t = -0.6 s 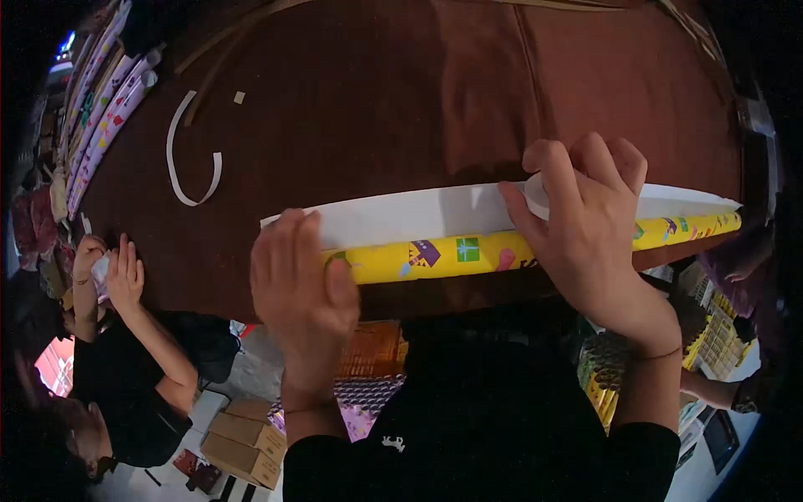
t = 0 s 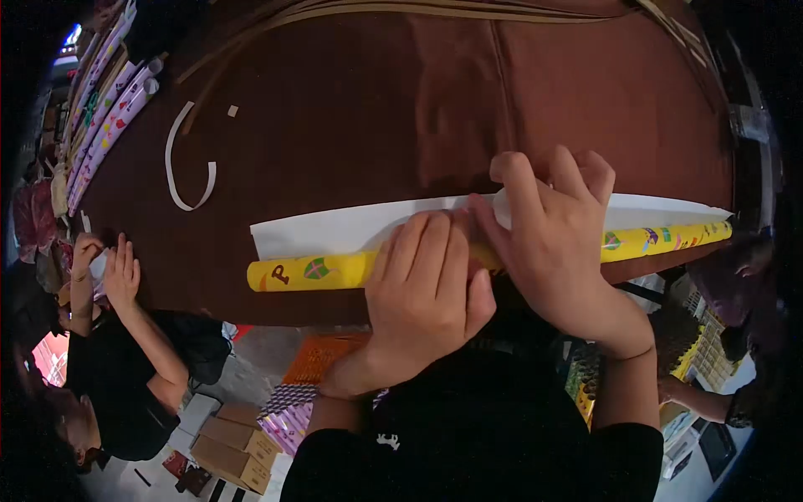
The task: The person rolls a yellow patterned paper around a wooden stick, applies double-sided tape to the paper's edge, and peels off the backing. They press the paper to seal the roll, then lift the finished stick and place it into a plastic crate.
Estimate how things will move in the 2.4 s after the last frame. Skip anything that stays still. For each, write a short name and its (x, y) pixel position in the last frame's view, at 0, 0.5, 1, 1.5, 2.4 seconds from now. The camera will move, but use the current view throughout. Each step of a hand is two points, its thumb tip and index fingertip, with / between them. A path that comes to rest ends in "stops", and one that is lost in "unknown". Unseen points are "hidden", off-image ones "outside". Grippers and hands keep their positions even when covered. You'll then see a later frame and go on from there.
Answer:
yellow patterned paper roll: (469, 254) (493, 251) (525, 251) (541, 249) (574, 247)
white double-sided tape: (504, 207) (585, 218) (653, 219) (648, 212) (642, 205)
left hand: (483, 273)/(458, 223) (481, 262)/(459, 213) (473, 263)/(463, 212) (466, 265)/(456, 212) (615, 261)/(606, 221)
right hand: (490, 199)/(498, 170) (567, 242)/(589, 208) (626, 208)/(659, 177) (618, 197)/(653, 173) (621, 198)/(648, 171)

